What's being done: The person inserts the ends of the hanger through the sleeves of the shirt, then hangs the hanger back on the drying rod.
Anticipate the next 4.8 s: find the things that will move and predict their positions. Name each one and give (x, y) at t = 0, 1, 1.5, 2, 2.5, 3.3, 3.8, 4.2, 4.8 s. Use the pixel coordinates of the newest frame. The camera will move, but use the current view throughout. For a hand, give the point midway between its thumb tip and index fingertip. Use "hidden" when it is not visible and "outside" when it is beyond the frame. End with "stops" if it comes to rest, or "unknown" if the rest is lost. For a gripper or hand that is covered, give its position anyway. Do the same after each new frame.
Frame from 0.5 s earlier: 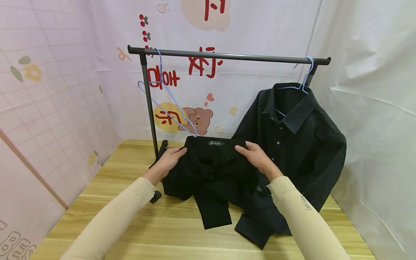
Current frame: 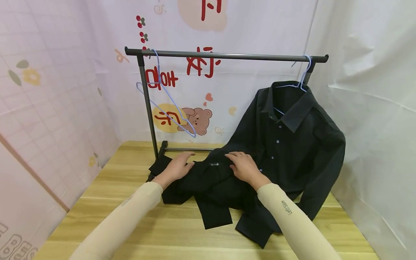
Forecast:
left hand: (196, 161) (192, 169) (190, 174) (189, 176) stops
right hand: (229, 162) (225, 175) (226, 182) (226, 182) (227, 176) (221, 148) (201, 121) (180, 115) (186, 112)

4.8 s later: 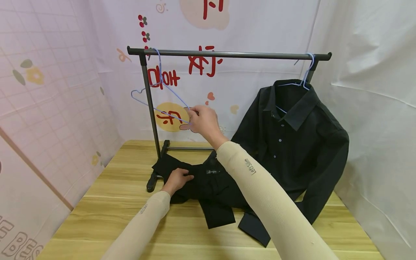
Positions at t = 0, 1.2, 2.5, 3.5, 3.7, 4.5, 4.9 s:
light blue wire hanger: (162, 96) (201, 98) (246, 149) (227, 157) (218, 158) (213, 157) (217, 159)
left hand: (191, 177) (191, 176) (188, 170) (193, 165) (197, 168) (210, 158) (213, 159)
right hand: (189, 111) (233, 122) (284, 159) (265, 165) (257, 165) (232, 160) (220, 169)

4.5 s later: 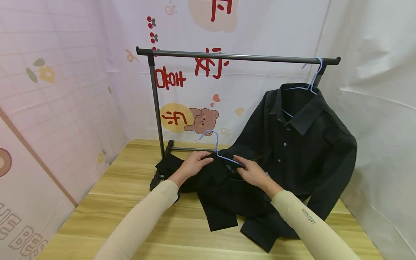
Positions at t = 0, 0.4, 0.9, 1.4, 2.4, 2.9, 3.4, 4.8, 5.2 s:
black button-up shirt: (216, 185) (215, 183) (214, 181) (212, 178) (216, 172) (216, 170) (217, 171) (213, 179) (213, 180)
light blue wire hanger: (217, 159) (221, 161) (227, 163) (230, 158) (251, 147) (252, 147) (254, 147) (229, 152) (226, 153)
left hand: (214, 159) (217, 161) (198, 167) (174, 161) (126, 157) (101, 145) (106, 154) (214, 149) (219, 155)
right hand: (236, 162) (223, 171) (231, 175) (235, 168) (254, 159) (254, 159) (256, 159) (232, 161) (230, 162)

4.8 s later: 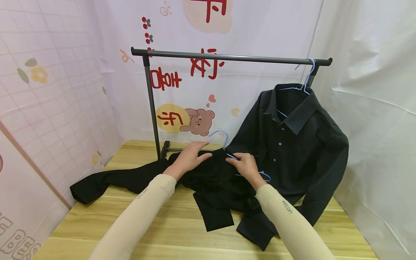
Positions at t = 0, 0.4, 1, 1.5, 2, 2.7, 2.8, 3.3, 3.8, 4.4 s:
light blue wire hanger: (224, 152) (222, 153) (201, 144) (197, 139) (195, 140) (193, 145) (193, 145) (191, 148) (198, 146) (196, 146)
left hand: (210, 149) (215, 155) (196, 147) (191, 144) (190, 144) (187, 153) (188, 152) (186, 151) (194, 149) (194, 150)
right hand: (228, 161) (226, 161) (238, 159) (239, 163) (240, 164) (247, 158) (247, 157) (247, 152) (232, 152) (234, 160)

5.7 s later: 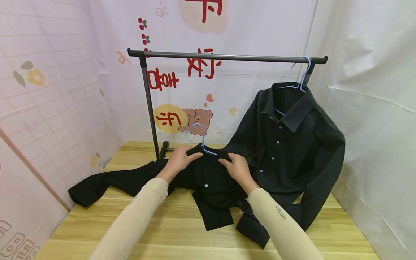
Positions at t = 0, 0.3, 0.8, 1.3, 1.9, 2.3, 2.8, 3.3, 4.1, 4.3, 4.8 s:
black button-up shirt: (205, 181) (207, 178) (207, 176) (206, 179) (205, 181) (202, 179) (198, 170) (197, 163) stops
light blue wire hanger: (204, 150) (212, 146) (216, 144) (212, 149) (205, 153) (199, 147) (186, 135) (177, 127) (173, 123) stops
left hand: (198, 155) (182, 155) (153, 165) (138, 159) (188, 158) (181, 155) (169, 146) (160, 139) stops
right hand: (223, 163) (228, 160) (232, 159) (228, 164) (222, 165) (228, 163) (240, 165) (244, 166) (266, 158) (258, 158) (234, 164)

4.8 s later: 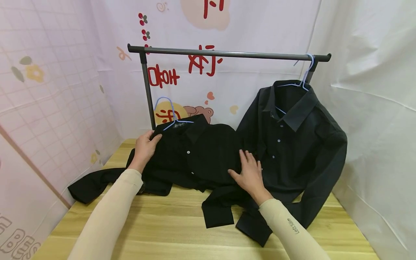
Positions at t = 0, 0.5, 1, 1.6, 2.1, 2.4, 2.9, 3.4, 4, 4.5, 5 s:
black button-up shirt: (198, 158) (197, 156) (198, 160) (197, 167) (201, 168) (206, 158) (213, 154) (218, 155) (219, 155) (219, 155) (208, 160)
light blue wire hanger: (176, 121) (172, 118) (185, 126) (191, 134) (206, 135) (224, 123) (244, 120) (251, 121) (253, 121) (257, 122) (260, 123)
left hand: (160, 134) (158, 132) (169, 135) (174, 141) (159, 142) (152, 154) (131, 162) (136, 156) (188, 171) (173, 156) unknown
right hand: (235, 163) (239, 198) (237, 141) (228, 158) (239, 165) (252, 160) (263, 157) (266, 159) (266, 159) stops

